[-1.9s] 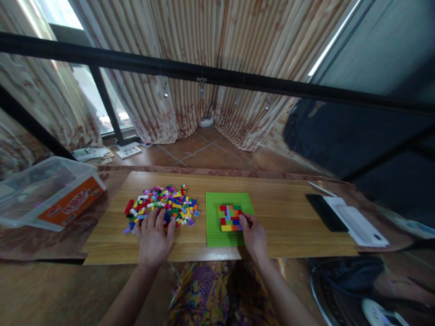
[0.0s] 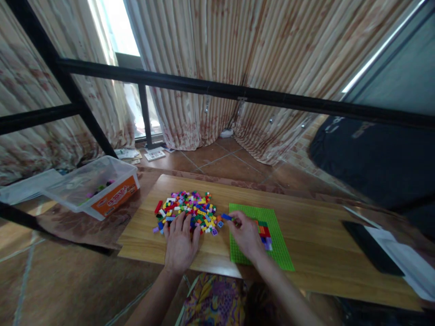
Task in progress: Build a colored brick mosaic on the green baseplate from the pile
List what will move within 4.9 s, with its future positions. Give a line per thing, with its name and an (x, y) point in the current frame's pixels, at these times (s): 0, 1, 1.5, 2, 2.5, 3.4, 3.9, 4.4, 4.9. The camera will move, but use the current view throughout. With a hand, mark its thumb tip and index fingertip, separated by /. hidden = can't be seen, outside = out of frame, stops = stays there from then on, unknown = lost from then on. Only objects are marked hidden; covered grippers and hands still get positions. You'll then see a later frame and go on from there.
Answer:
blue rectangular brick: (227, 217) (266, 250) (261, 238) (264, 238) (263, 238) (258, 238) (255, 238) (259, 240) (259, 240)
right hand: (228, 223)/(226, 221) (267, 252)/(268, 251) (265, 242)/(259, 237) (261, 241)/(259, 234) (258, 241)/(257, 235) (258, 231)/(266, 223) (258, 232)/(265, 223) (265, 234)/(266, 223) (266, 235)/(265, 224)

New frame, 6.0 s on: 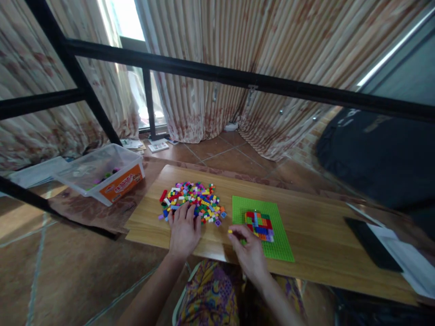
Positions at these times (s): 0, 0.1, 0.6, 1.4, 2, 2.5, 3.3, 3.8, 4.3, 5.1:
small yellow brick: (230, 232) (239, 241) (271, 229) (268, 228) stops
small orange brick: hidden hidden hidden hidden hidden hidden hidden hidden (225, 215) (274, 238)
right hand: (231, 233)/(228, 231) (240, 243)/(238, 240) (272, 229)/(268, 229) (268, 228)/(264, 229) (269, 229)/(265, 230) (269, 227)/(268, 227) (266, 224)/(263, 223) (217, 207)/(216, 208) (228, 213)/(224, 212) (278, 241)/(273, 240)

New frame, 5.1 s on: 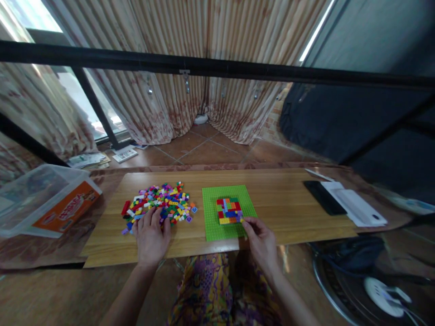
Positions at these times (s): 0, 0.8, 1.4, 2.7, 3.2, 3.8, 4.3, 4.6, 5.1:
small orange brick: (242, 220) (237, 218) (237, 219) (233, 221) stops
small white brick: hidden hidden hidden hidden hidden (181, 220) (234, 218) (242, 218) (241, 217)
right hand: (244, 222)/(242, 221) (239, 220)/(238, 221) (240, 218)/(240, 217) (240, 210)/(240, 206) (190, 223)/(188, 216) (180, 222)/(181, 220) (234, 221)/(235, 219) (244, 219)/(244, 218) (240, 218)/(241, 216)

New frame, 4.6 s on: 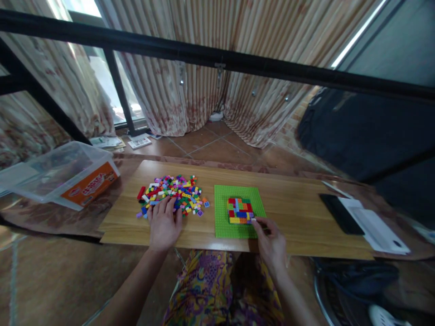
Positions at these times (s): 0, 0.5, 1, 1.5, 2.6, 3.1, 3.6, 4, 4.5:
small white brick: hidden hidden hidden hidden hidden (193, 212) (247, 213) (258, 219) (254, 218)
right hand: (255, 221)/(255, 221) (252, 220)/(252, 218) (256, 220)/(254, 218) (253, 216)/(255, 215) (201, 219)/(197, 214) (194, 214)/(191, 213) (248, 216)/(247, 212) (261, 220)/(257, 218) (255, 218)/(252, 217)

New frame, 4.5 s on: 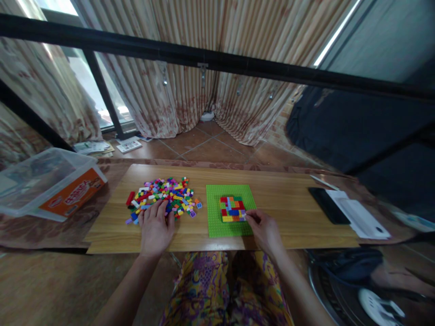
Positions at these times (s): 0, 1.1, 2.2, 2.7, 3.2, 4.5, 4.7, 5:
long red brick: (130, 198) (130, 198) (130, 198) (130, 198) (124, 200) (217, 212) (220, 206) (224, 207)
left hand: (172, 212)/(168, 201) (171, 212)/(168, 201) (164, 213)/(167, 203) (134, 233)/(135, 221) (123, 202)/(123, 201) (215, 216)/(218, 216) (219, 213)/(219, 211) (224, 214)/(222, 207)
right hand: (247, 216)/(244, 215) (246, 213)/(245, 214) (269, 208)/(265, 209) unknown

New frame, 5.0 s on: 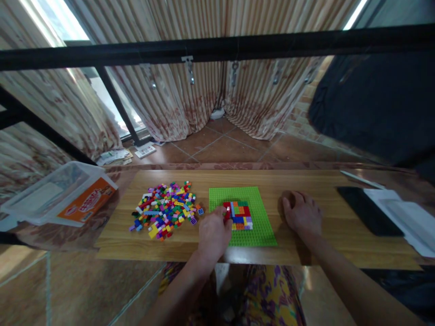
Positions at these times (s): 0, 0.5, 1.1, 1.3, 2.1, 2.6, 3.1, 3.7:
left hand: (228, 221)/(226, 213) (231, 223)/(231, 211) (232, 222)/(234, 210) (232, 221)/(234, 209) (231, 203)/(232, 196) (231, 204)/(235, 202) (237, 216)/(233, 200) (237, 212)/(235, 198)

